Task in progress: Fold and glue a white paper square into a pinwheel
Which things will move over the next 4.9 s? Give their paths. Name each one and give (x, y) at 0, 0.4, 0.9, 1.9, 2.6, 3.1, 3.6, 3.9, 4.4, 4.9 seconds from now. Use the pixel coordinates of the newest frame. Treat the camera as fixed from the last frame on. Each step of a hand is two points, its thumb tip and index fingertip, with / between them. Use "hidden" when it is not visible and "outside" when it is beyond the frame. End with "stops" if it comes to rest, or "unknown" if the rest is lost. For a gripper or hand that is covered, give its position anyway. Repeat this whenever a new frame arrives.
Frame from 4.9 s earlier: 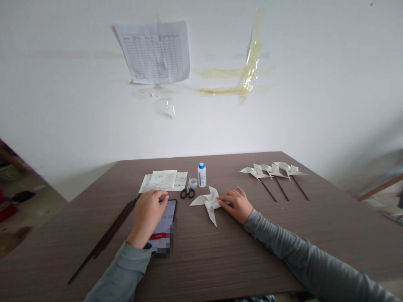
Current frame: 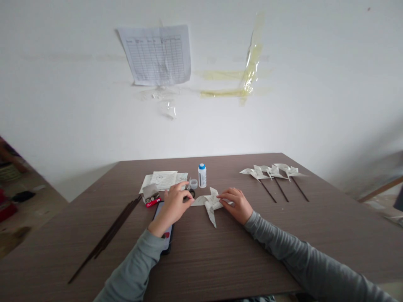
small metal pin: (193, 199) (209, 204) (211, 205) (213, 204) hidden hidden hidden hidden hidden hidden
left hand: (189, 199)/(191, 203) (205, 204)/(209, 208) (207, 205)/(209, 209) (207, 205)/(212, 207) (207, 199)/(206, 199) (208, 198)/(208, 198) (207, 198)/(208, 196) (209, 199)/(208, 196) (209, 200)/(209, 198) (211, 203)/(211, 201)
right hand: (219, 200)/(214, 199) (214, 203)/(211, 203) (208, 206)/(211, 209) (210, 203)/(212, 207) (215, 202)/(218, 204) (215, 200)/(218, 202) (216, 200)/(218, 203) (217, 200)/(218, 202) (217, 202)/(218, 203) (216, 204)/(217, 205)

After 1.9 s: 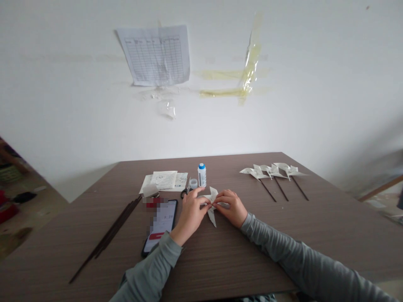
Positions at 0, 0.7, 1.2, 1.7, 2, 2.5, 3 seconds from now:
left hand: (207, 204)/(211, 207) (206, 199)/(206, 199) (207, 198)/(208, 198) (207, 198)/(207, 196) (209, 199)/(207, 196) (209, 200)/(209, 198) (210, 203)/(210, 201)

